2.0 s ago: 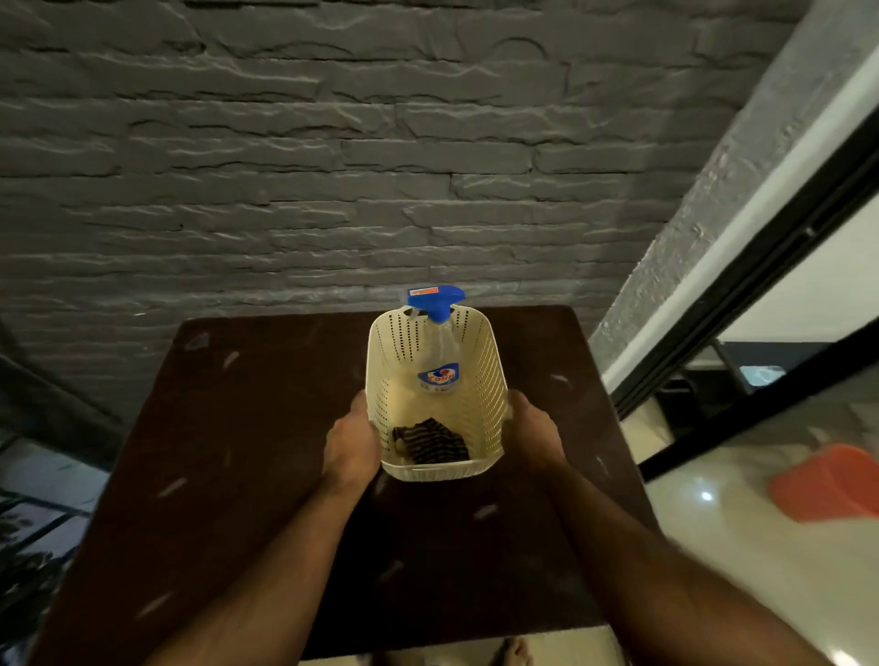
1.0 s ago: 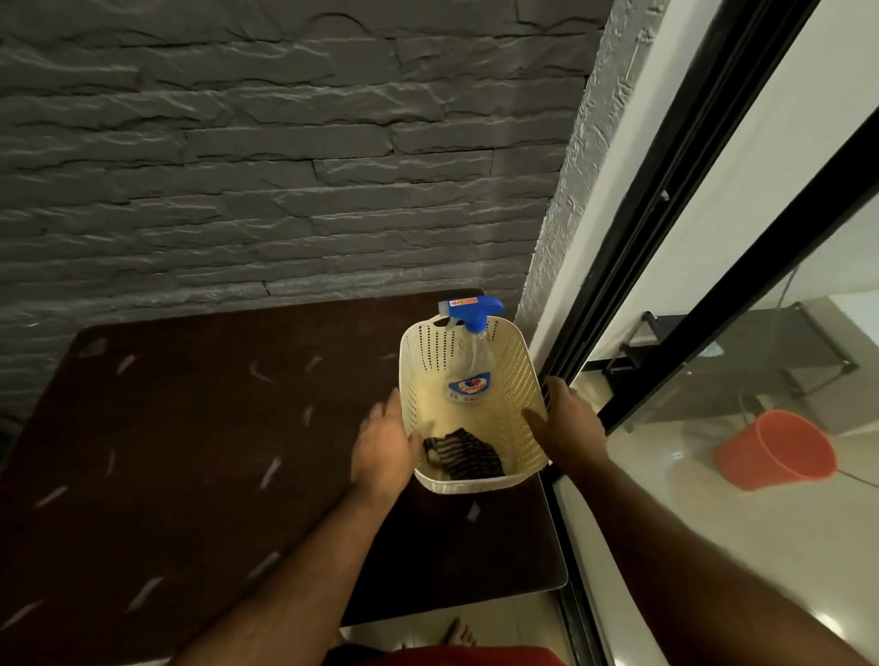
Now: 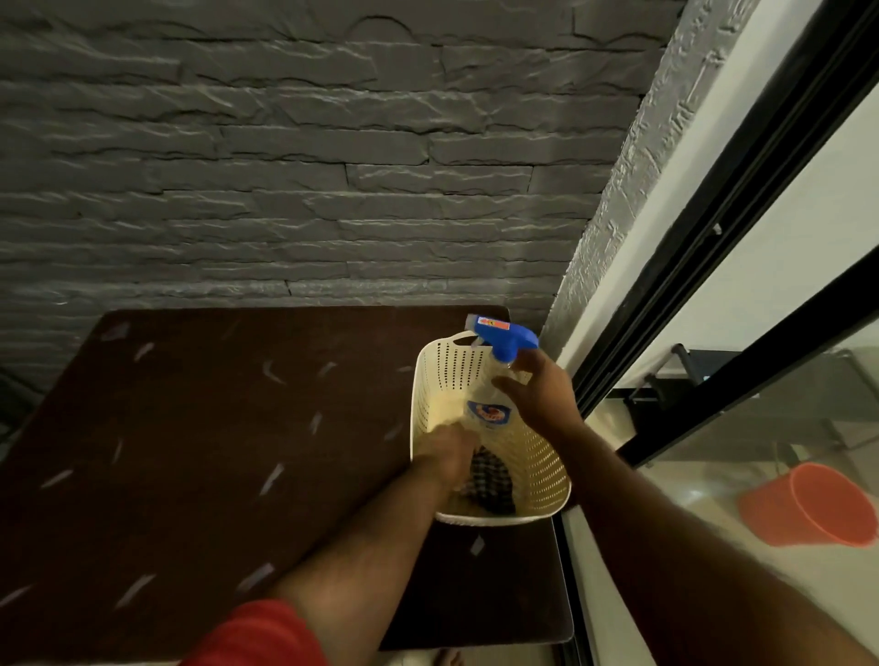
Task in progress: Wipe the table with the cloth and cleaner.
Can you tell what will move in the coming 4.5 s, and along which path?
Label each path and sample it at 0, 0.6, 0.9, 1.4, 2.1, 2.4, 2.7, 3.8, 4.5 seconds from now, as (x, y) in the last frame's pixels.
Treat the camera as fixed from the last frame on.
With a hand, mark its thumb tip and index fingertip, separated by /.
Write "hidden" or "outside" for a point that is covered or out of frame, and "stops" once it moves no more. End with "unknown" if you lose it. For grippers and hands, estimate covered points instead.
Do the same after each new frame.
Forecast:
clear spray bottle with blue nozzle: (493, 384) (451, 300) (314, 382) (130, 429) (147, 437) (171, 474) (166, 529) outside (174, 568)
checkered cloth: (488, 478) (342, 344) (185, 384) (5, 434) outside outside outside outside outside
left hand: (463, 465)/(472, 445) (310, 350)/(333, 346) (171, 380)/(206, 375) outside/(22, 429) outside outside outside outside outside
right hand: (495, 378)/(507, 355) (422, 240)/(422, 218) (247, 326)/(265, 298) (42, 383)/(64, 354) (49, 389)/(69, 357) (58, 447)/(77, 413) (30, 519)/(52, 481) outside (27, 542)/(75, 507)

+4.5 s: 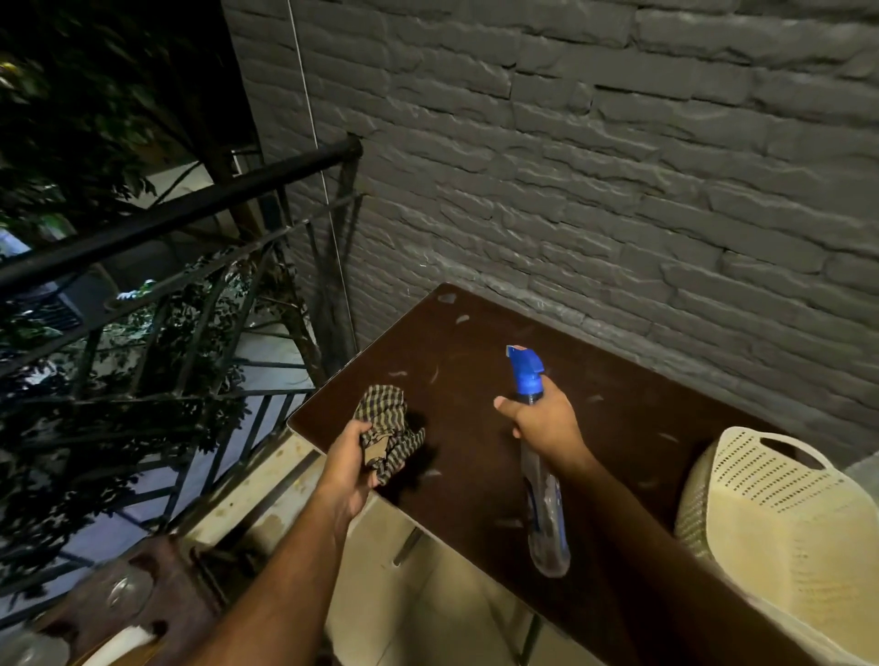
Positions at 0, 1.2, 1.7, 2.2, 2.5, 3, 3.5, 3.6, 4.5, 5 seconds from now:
clear spray bottle with blue nozzle: (538, 474) (487, 317) (493, 312) (490, 305) (491, 315) (493, 317) (492, 316) (490, 317) (485, 320) (480, 341)
checkered cloth: (387, 430) (439, 292) (435, 305) (447, 301) (453, 298) (438, 295) (463, 307) (461, 318) (441, 299) (445, 305)
left hand: (369, 429)/(385, 427) (435, 303)/(430, 291) (436, 306)/(424, 303) (461, 300)/(455, 294) (464, 302)/(460, 299) (451, 300)/(443, 291) (476, 315)/(477, 307) (469, 323)/(473, 315) (451, 300)/(447, 293) (455, 311)/(453, 303)
right hand: (493, 403)/(514, 398) (476, 274)/(481, 278) (476, 281)/(480, 283) (477, 280)/(480, 286) (481, 280)/(484, 281) (486, 280)/(488, 285) (484, 283)/(484, 288) (484, 285)/(484, 289) (477, 291)/(478, 295) (475, 301)/(475, 305)

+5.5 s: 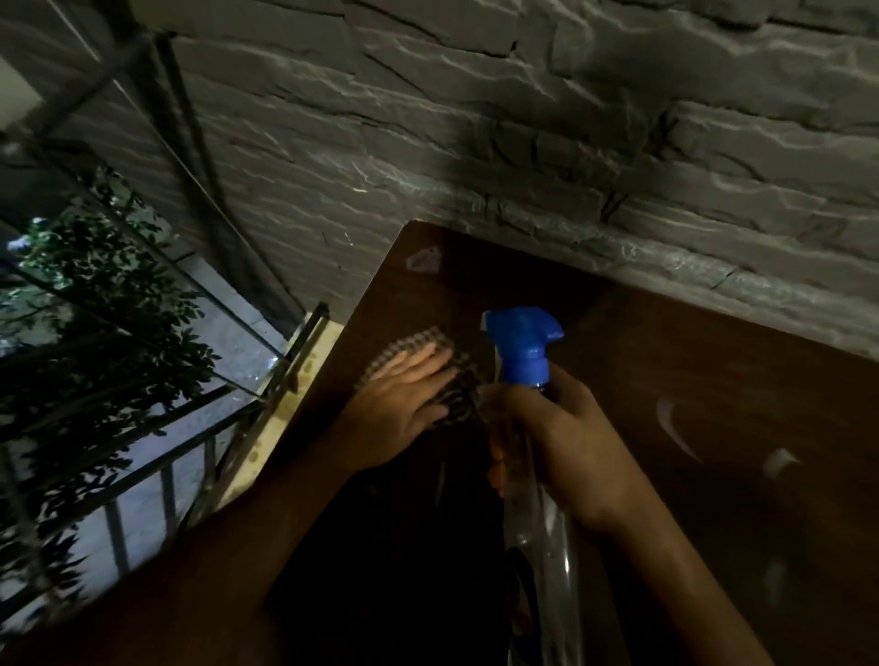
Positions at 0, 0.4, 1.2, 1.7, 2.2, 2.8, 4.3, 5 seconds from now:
clear spray bottle with blue nozzle: (534, 508) (519, 515) (557, 580) (578, 657) outside outside outside outside
checkered cloth: (423, 375) (412, 385) (432, 433) (378, 454) (333, 425) (390, 512) (252, 550) outside
left hand: (441, 406)/(447, 367) (433, 410)/(441, 369) (451, 469)/(460, 418) (409, 485)/(412, 429) (366, 434)/(349, 391) (420, 540)/(414, 477) (276, 589)/(280, 515) outside
right hand: (487, 389)/(489, 382) (465, 398)/(468, 389) (501, 467)/(497, 452) (500, 526)/(501, 508) (505, 615)/(498, 580) (495, 661)/(486, 623) outside outside

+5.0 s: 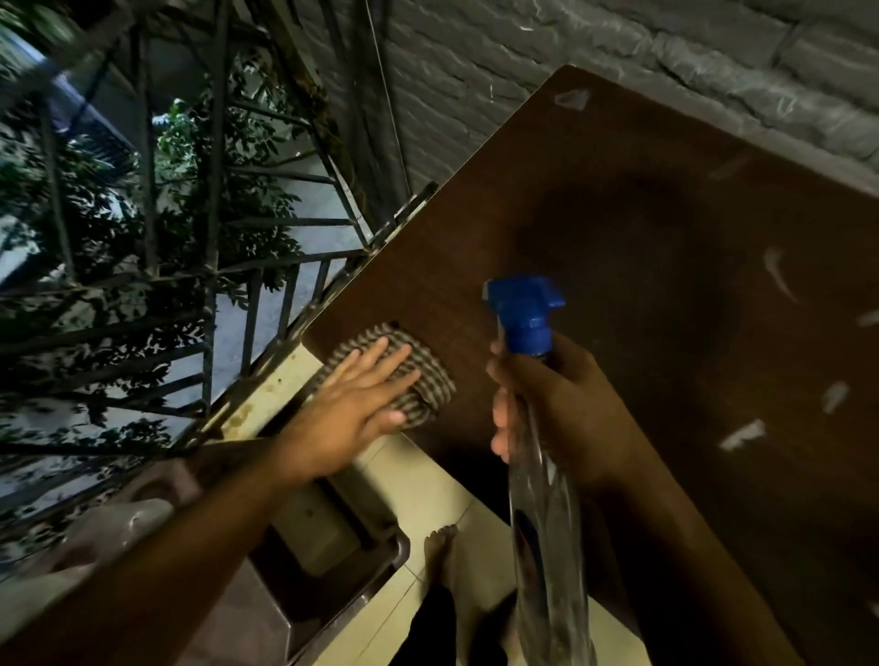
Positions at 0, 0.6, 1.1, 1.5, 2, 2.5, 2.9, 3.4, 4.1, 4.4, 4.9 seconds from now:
clear spray bottle with blue nozzle: (540, 481) (576, 501) (562, 459) (554, 417) (670, 401) (695, 337) (693, 246) (771, 206) (800, 217) (812, 233) (798, 237)
checkered cloth: (389, 375) (371, 290) (421, 276) (436, 257) (506, 302) (531, 272) (556, 149) (562, 116) (664, 128) (658, 126) (711, 163)
left hand: (403, 408)/(413, 361) (402, 301)/(393, 270) (439, 306)/(447, 271) (456, 282)/(466, 253) (522, 334)/(535, 301) (551, 297)/(564, 273) (577, 164)/(581, 146) (584, 122)/(582, 110) (696, 134)/(683, 111) (685, 141)/(679, 120) (731, 176)/(731, 156)
right hand: (490, 364)/(490, 357) (516, 386)/(519, 375) (522, 357)/(522, 346) (523, 317)/(526, 307) (639, 301)/(633, 294) (661, 250)/(659, 244) (678, 169)/(678, 170) (783, 125)/(783, 130) (779, 162)/(783, 153) (797, 175)/(802, 172) (791, 180)/(796, 174)

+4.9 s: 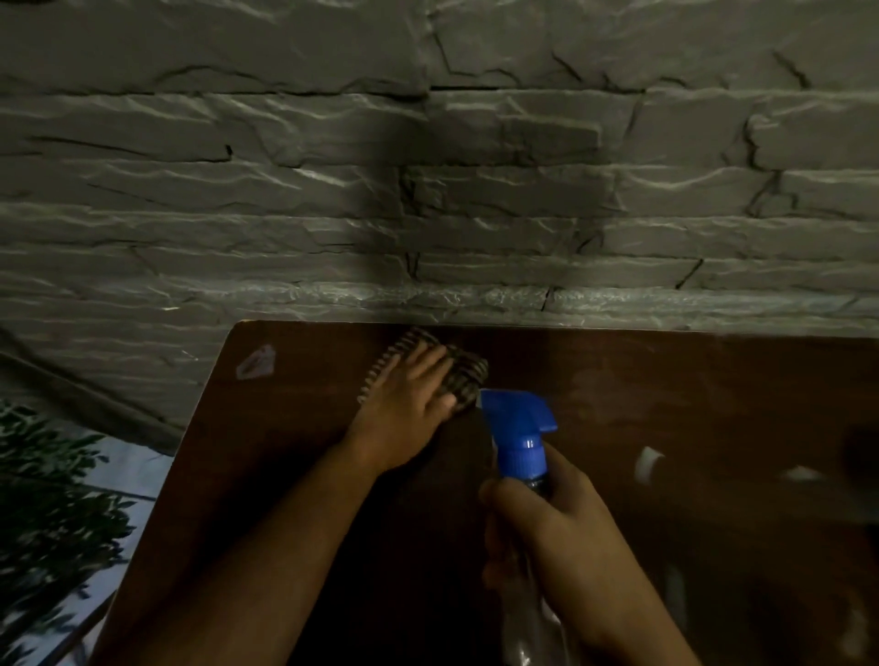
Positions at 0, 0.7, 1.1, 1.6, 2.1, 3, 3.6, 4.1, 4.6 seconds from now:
clear spray bottle with blue nozzle: (525, 577) (502, 578) (492, 601) (505, 646) outside outside outside outside outside
checkered cloth: (426, 372) (336, 354) (352, 357) (361, 391) (370, 499) (317, 512) (288, 441) (315, 498) (370, 621)
left hand: (449, 386)/(441, 350) (373, 367)/(365, 335) (386, 366)/(379, 336) (383, 407)/(384, 374) (384, 528)/(401, 487) (340, 549)/(366, 503) (317, 455)/(326, 419) (362, 515)/(364, 472) (397, 639)/(400, 577)
right hand: (478, 490)/(481, 465) (452, 501)/(454, 477) (438, 505)/(437, 479) (447, 490)/(452, 465) (421, 556)/(421, 524) (424, 664)/(427, 610) outside/(428, 625) outside outside

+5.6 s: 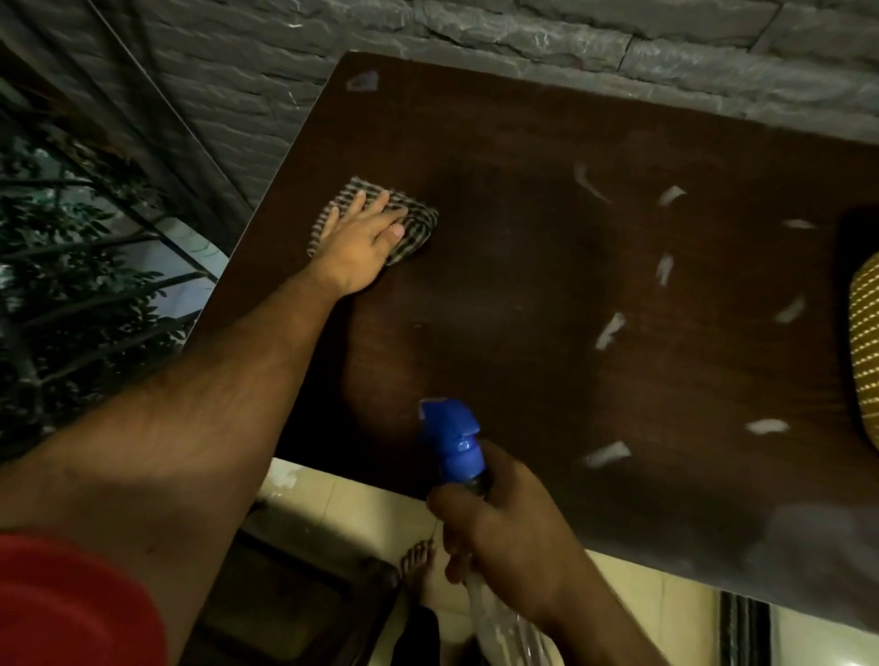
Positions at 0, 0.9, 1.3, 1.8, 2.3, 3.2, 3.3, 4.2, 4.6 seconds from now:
clear spray bottle with blue nozzle: (488, 584) (592, 613) (601, 641) (579, 639) (520, 604) (562, 542) (534, 522) (540, 361) (573, 301)
checkered cloth: (374, 224) (371, 367) (355, 434) (388, 481) (381, 460) (332, 318) (384, 379) (414, 259) (415, 210)
left hand: (398, 222)/(402, 205) (384, 375)/(401, 342) (368, 462)/(389, 416) (408, 525)/(433, 477) (413, 465)/(421, 409) (397, 339)/(360, 282) (438, 445)/(432, 366) (463, 281)/(449, 240) (463, 217)/(442, 188)
right hand: (428, 506)/(432, 471) (527, 492)/(527, 464) (527, 519)/(526, 488) (508, 520)/(506, 486) (459, 491)/(456, 465) (507, 436)/(506, 413) (481, 419)/(481, 392) (500, 275)/(499, 260) (529, 234)/(525, 220)

